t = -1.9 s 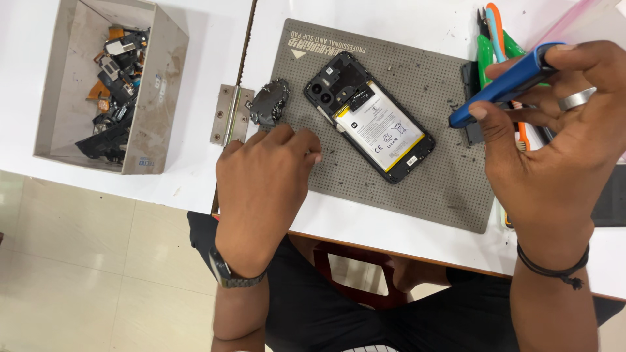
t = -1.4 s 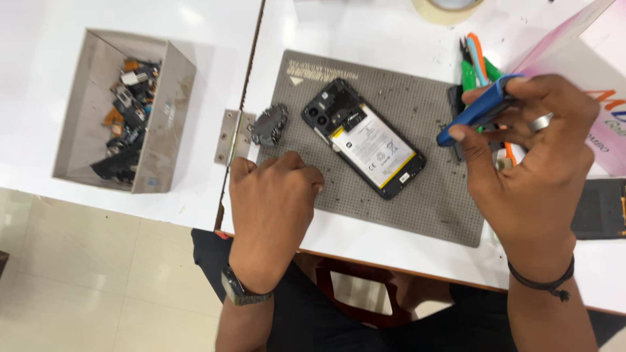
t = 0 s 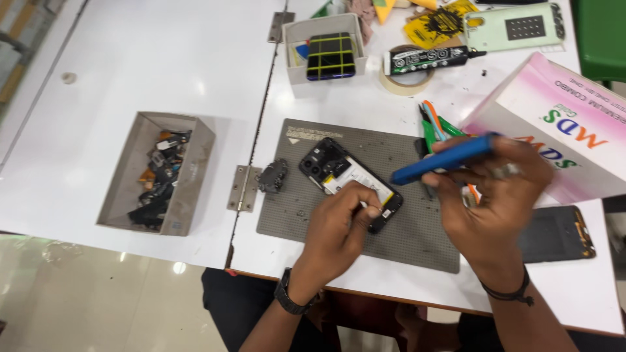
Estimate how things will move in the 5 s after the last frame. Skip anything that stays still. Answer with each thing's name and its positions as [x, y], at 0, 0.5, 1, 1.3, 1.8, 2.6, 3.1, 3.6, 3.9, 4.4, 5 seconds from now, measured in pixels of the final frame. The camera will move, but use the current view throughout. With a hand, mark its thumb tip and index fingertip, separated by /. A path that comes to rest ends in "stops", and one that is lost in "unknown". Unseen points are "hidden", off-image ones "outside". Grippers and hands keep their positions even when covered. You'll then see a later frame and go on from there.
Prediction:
blue electric screwdriver: [443, 159] [459, 194] [458, 191] [461, 197] [467, 195] [453, 216] [441, 210] [409, 195] [405, 192] [404, 193] [401, 201]
left hand: [379, 205]/[375, 206] [372, 202]/[368, 203] [375, 210]/[372, 208] [375, 208]/[373, 207] [373, 206]/[369, 207] [377, 213]/[376, 212] [376, 211]/[377, 208] [378, 216]/[378, 210] [378, 217]/[378, 211] [373, 223]/[378, 216] [368, 231]/[374, 220]
right hand: [433, 171]/[493, 139] [442, 202]/[525, 187] [439, 204]/[516, 180] [437, 205]/[518, 186] [443, 204]/[530, 190] [496, 222]/[499, 197] [433, 223]/[483, 203] [401, 211]/[427, 183] [396, 207]/[420, 179] [397, 211]/[422, 178] [392, 221]/[418, 189]

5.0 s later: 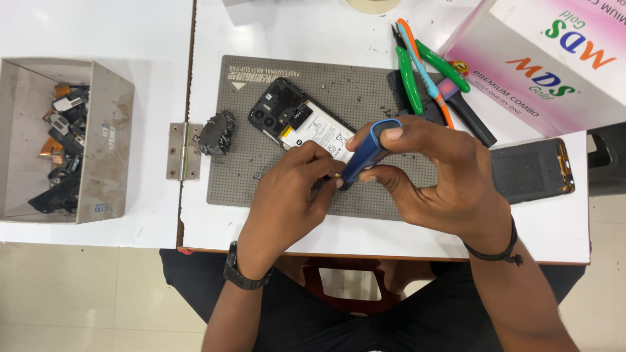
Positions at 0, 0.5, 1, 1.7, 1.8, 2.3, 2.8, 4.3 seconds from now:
blue electric screwdriver: [369, 151] [376, 141] [323, 81] [311, 20] [314, 23] [338, 26] outside [255, 20]
left hand: [336, 183]/[342, 171] [339, 169]/[338, 161] [306, 123]/[306, 116] [283, 85]/[291, 81] [285, 81]/[290, 80] [284, 71]/[283, 61] [265, 64]/[268, 27] [284, 84]/[269, 41]
right hand: [361, 174]/[390, 134] [366, 160]/[403, 125] [330, 95]/[349, 49] [310, 45]/outside [312, 47]/outside [329, 47]/outside [282, 19]/outside [268, 30]/outside

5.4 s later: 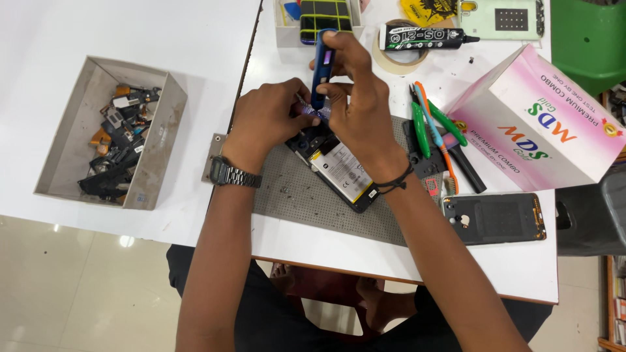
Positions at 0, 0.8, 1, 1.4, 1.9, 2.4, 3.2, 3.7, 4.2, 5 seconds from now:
blue electric screwdriver: [322, 69] [328, 71] [357, 53] [342, 82] [340, 81] [343, 81] [345, 75] [368, 68] [340, 82] [317, 104]
left hand: [317, 122]/[304, 102] [311, 125]/[304, 110] [311, 129]/[306, 109] [307, 107]/[298, 94] [276, 165]/[271, 161] [284, 171]/[283, 177] [292, 138]/[279, 155] [291, 134]/[289, 129] [290, 131]/[291, 125] [288, 141]/[287, 135]
right hand: [331, 81]/[333, 38] [324, 82]/[344, 37] [343, 70]/[390, 23] [337, 90]/[354, 49] [336, 90]/[353, 50] [338, 96]/[356, 54] [334, 92]/[360, 41] [341, 94]/[430, 38] [325, 104]/[390, 45] [315, 119]/[339, 71]

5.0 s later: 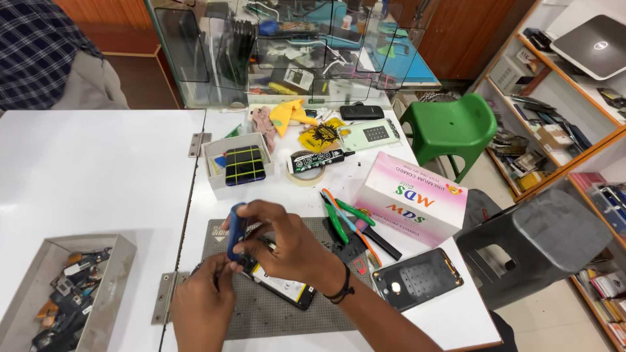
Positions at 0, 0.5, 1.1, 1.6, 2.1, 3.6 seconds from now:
blue electric screwdriver: [237, 233] [247, 234] [247, 234] [256, 233] [253, 237] [245, 246]
left hand: [230, 265]/[229, 260] [242, 263]/[242, 256] [257, 265]/[252, 257] [256, 263]/[251, 258] [257, 263]/[250, 258] [234, 277]/[240, 269]
right hand: [241, 243]/[245, 208] [253, 242]/[251, 211] [254, 245]/[245, 209] [259, 245]/[266, 208] [255, 251]/[259, 214] [243, 257]/[247, 223]

